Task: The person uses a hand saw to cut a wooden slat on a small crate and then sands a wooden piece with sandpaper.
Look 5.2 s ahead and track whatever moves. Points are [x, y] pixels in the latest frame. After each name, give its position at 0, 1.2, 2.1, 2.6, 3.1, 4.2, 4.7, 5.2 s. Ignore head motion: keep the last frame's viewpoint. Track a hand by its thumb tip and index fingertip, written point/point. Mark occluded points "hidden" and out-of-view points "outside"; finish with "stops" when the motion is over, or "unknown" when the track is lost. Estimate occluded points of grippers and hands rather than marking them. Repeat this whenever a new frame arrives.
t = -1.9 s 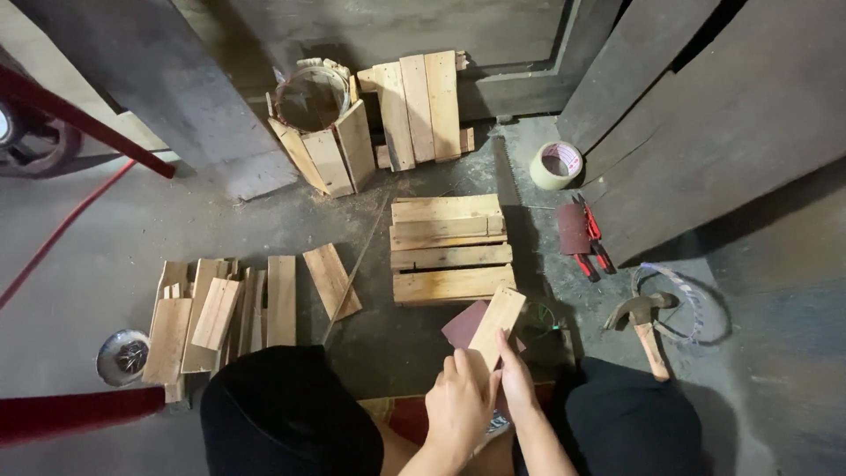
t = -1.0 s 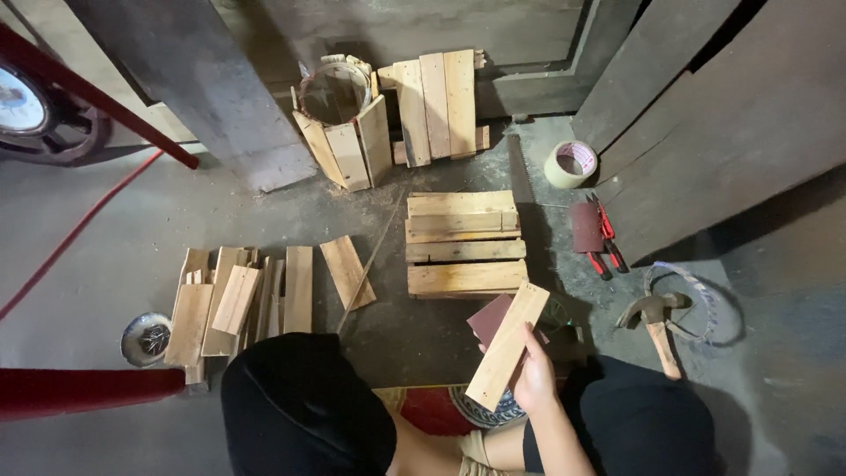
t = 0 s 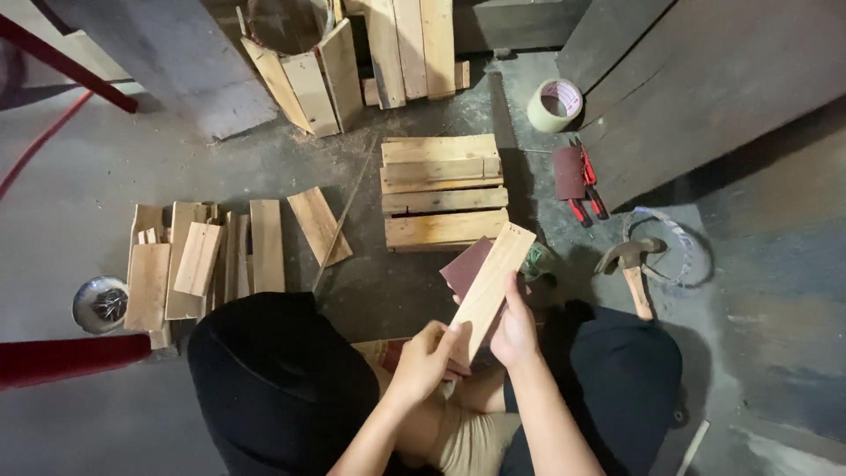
pale wooden slat with nail holes: [488, 294] [488, 306] [478, 314] [477, 306] [475, 307] [477, 310] [474, 312] [461, 295]
flat maroon sandpaper sheet: [468, 270] [526, 277] [516, 274] [508, 274] [507, 271] [516, 274] [514, 270] [494, 300]
left hand: [456, 329]/[459, 340] [463, 341]/[472, 312] [463, 353]/[463, 317] [461, 349]/[462, 314] [462, 349]/[461, 314] [462, 352]/[463, 316] [455, 349]/[461, 319] [454, 339]/[430, 295]
right hand: [514, 277]/[485, 264] [527, 289]/[520, 261] [510, 284]/[504, 252] [501, 288]/[502, 255] [497, 287]/[501, 253] [504, 288]/[503, 257] [513, 285]/[503, 257] [512, 291]/[496, 279]

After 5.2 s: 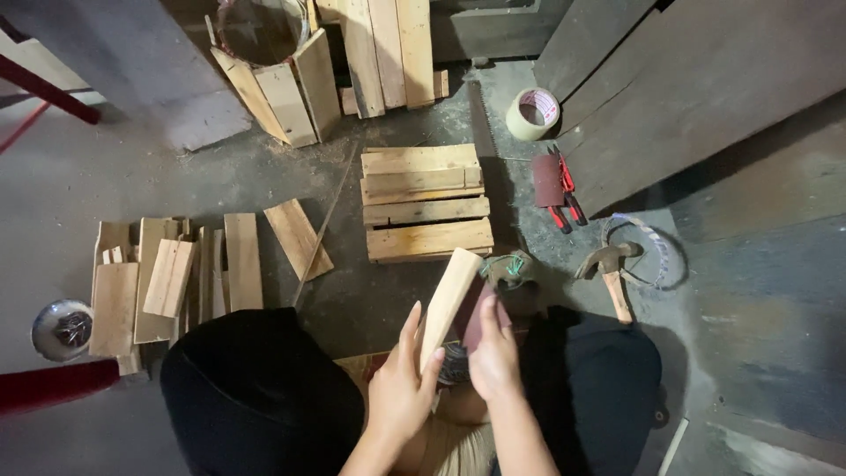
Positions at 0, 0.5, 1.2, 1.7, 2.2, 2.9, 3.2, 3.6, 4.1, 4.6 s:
pale wooden slat with nail holes: [444, 308] [448, 322] [452, 320] [457, 320] [449, 316] [449, 322] [449, 321] [440, 319] [248, 200] [196, 219]
flat maroon sandpaper sheet: [477, 312] [433, 300] [484, 291] [492, 284] [477, 291] [478, 290] [480, 275] [505, 296] [460, 307] [425, 323]
left hand: [438, 354]/[413, 309] [437, 360]/[436, 360] [448, 361]/[449, 337] [452, 368]/[454, 345] [446, 365]/[447, 340] [444, 365]/[446, 341] [445, 365]/[447, 340] [432, 354]/[441, 334] [249, 236]/[259, 239] [207, 254]/[186, 235]
right hand: [496, 303]/[479, 291] [491, 302]/[459, 282] [482, 298]/[477, 272] [489, 296]/[490, 266] [477, 301]/[482, 268] [473, 299]/[481, 265] [482, 290]/[481, 259] [531, 291]/[513, 284] [477, 287]/[465, 284] [446, 300]/[432, 293]

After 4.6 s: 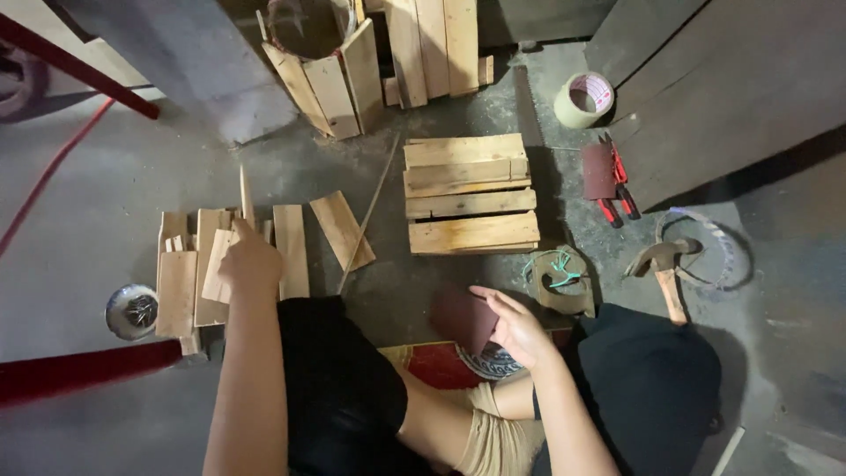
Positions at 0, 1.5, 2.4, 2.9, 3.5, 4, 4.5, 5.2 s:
pale wooden slat with nail holes: [247, 212] [266, 229] stops
hand saw with wooden handle and green tie: [541, 181] [541, 195] [562, 237] [535, 228] [519, 228] [514, 231] stops
left hand: [257, 245]/[238, 227] [292, 257]/[251, 224] [442, 190]/[443, 171] [476, 182]/[466, 160] [475, 178]/[457, 157] stops
right hand: [486, 296]/[472, 288] [526, 298]/[543, 287] [540, 338]/[538, 337] [521, 345]/[520, 345] [508, 347]/[509, 340] [506, 359]/[504, 354] stops

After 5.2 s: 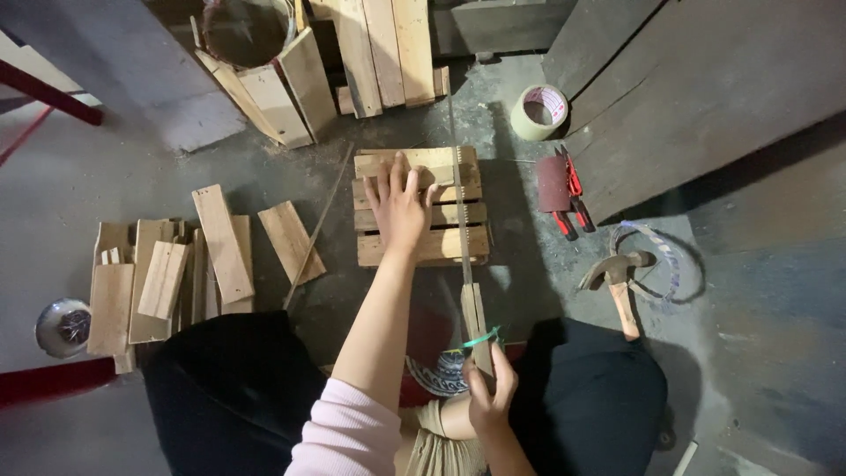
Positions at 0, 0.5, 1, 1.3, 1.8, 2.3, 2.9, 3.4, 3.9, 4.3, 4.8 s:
right hand: [472, 374]/[467, 362] [471, 374]/[467, 368] [469, 366]/[466, 361] [470, 372]/[481, 350] [470, 373]/[473, 352] [468, 370]/[470, 351] stops

